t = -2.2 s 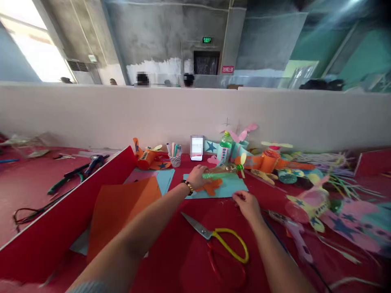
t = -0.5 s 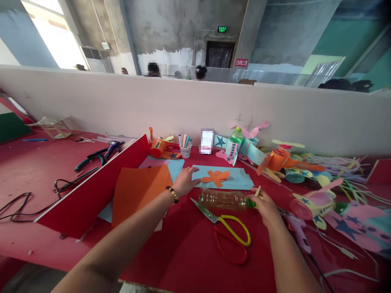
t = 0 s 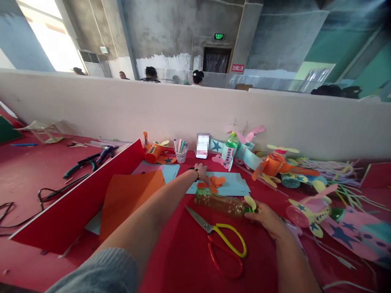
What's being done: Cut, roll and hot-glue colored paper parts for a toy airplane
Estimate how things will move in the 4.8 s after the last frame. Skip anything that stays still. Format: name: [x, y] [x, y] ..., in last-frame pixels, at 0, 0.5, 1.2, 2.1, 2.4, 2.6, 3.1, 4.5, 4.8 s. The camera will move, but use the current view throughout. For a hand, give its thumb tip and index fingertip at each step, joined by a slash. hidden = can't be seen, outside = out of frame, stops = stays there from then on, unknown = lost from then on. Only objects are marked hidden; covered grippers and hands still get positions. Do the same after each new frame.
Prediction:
clear plastic bottle with yellow propeller: [223, 204] [248, 180] [240, 181] [237, 179] stops
scissors with yellow and red handles: [212, 230] [212, 230] [212, 230] [250, 253] [263, 267] [254, 266] stops
light blue paper sheets: [222, 184] [218, 187] [198, 189] [193, 200] [202, 208] [200, 215] [203, 213] [188, 197] [188, 197]
orange paper propeller-shaped cutout: [214, 182] [210, 188] [190, 194] [189, 200] [195, 212] [194, 216] [196, 213] [184, 199] [184, 199]
small rounded orange paper piece: hidden hidden [201, 203] [224, 245] [224, 245] [224, 245] [225, 237] [217, 211] [214, 215]
small rounded orange paper piece: hidden hidden hidden [210, 239] [210, 239] hidden hidden [186, 226] [190, 241]
left hand: [209, 185]/[208, 169] [211, 189]/[207, 181] [188, 191]/[188, 185] [185, 197]/[188, 191] [192, 207]/[193, 192] [191, 207]/[190, 187] [195, 227]/[192, 204] [204, 211]/[200, 212] [209, 228]/[209, 228]
right hand: [246, 213]/[242, 201] [263, 196]/[267, 196] [253, 187]/[268, 180] [276, 272]/[262, 252] [277, 269]/[272, 249] [244, 252]/[241, 233] [226, 240]/[223, 226] [221, 208]/[219, 204] [219, 211]/[219, 213]

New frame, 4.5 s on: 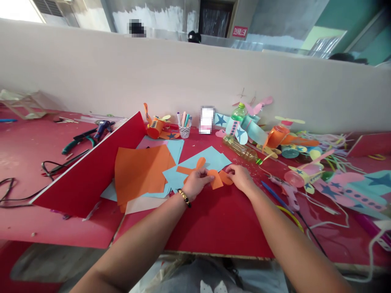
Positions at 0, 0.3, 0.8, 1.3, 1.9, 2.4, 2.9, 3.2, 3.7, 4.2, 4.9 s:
clear plastic bottle with yellow propeller: [241, 150] [241, 150] [241, 150] [241, 150] [242, 149] [270, 139] [273, 137] [273, 139] stops
small rounded orange paper piece: [225, 177] [226, 179] [229, 180] [218, 178] [219, 176] [218, 175] [215, 172] [216, 172] [215, 170] [213, 170] [214, 175]
small rounded orange paper piece: [215, 180] [224, 190] [233, 191] [232, 183] [221, 193] [223, 187] [217, 182] [219, 179] [220, 179] [222, 184] [229, 192]
left hand: [216, 176]/[211, 178] [222, 189]/[223, 189] [224, 188]/[224, 187] [216, 176]/[216, 177] [215, 175]/[214, 178] [214, 175]/[213, 177] [212, 172]/[211, 175] [212, 171]/[210, 174] [213, 172]/[209, 173] [214, 174]/[206, 171] [215, 177]/[211, 174]
right hand: [228, 175]/[226, 172] [229, 176]/[229, 178] [229, 174]/[233, 182] [230, 168]/[232, 177] [260, 159]/[261, 155] [280, 125]/[279, 120] [281, 121]/[285, 118] [275, 122]/[285, 116] [278, 109]/[298, 95] [219, 177]/[218, 182] [221, 182]/[220, 182]

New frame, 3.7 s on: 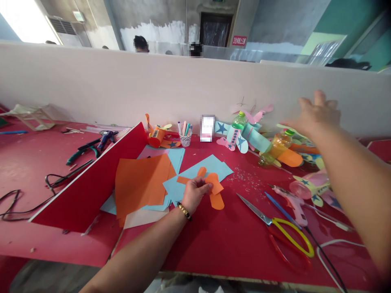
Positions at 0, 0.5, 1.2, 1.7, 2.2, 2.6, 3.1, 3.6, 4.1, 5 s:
small rounded orange paper piece: [215, 183] [214, 182] [215, 187] [215, 188] [215, 188] [216, 190] [216, 192] [215, 193] [215, 193] [222, 204]
small rounded orange paper piece: [217, 201] [221, 200] [230, 203] [229, 205] [230, 205] [231, 207] [231, 207] [232, 208] [231, 207] [233, 205]
left hand: [213, 184]/[210, 185] [214, 186]/[207, 183] [216, 190]/[212, 186] [218, 191]/[212, 188] [217, 190]/[210, 188] [218, 192]/[213, 189] [217, 191]/[212, 191] [217, 191]/[212, 192] [217, 191]/[212, 191] [218, 215]/[222, 211]
right hand: [279, 119]/[299, 105] [219, 190]/[219, 195] [222, 195]/[221, 194] [223, 195]/[224, 199] [223, 195]/[224, 199] [223, 197]/[225, 201] [223, 198]/[225, 202] [223, 198]/[225, 202] [223, 197]/[224, 201] [236, 200]/[230, 195]

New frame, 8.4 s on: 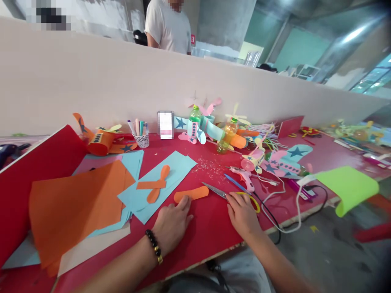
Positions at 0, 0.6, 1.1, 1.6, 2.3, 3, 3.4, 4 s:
pink hot glue gun: [245, 176] [246, 176] [257, 186] [236, 188] [212, 191] [210, 188] stops
right hand: [232, 204]/[225, 195] [247, 182]/[250, 185] [256, 189]/[248, 188] unknown

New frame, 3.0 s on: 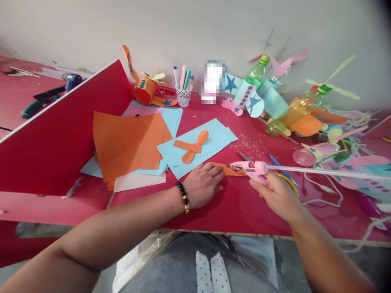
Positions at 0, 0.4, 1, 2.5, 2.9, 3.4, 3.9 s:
right hand: [253, 180]/[250, 176] [253, 179]/[249, 173] [253, 180]/[249, 174] [254, 179]/[252, 176] [263, 192]/[249, 177] [261, 188]/[248, 177] [254, 181]/[250, 176]

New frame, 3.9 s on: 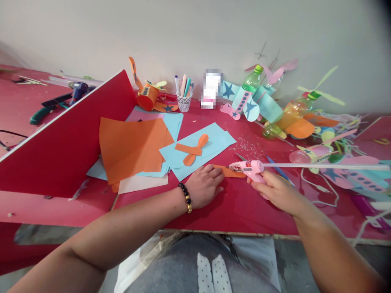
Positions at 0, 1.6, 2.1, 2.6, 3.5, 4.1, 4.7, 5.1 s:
small rounded orange paper piece: [236, 173] [236, 173] [236, 173] [236, 173] [236, 173] [224, 168] stops
pink hot glue gun: [251, 168] hidden [250, 167] [259, 173] [282, 171] stops

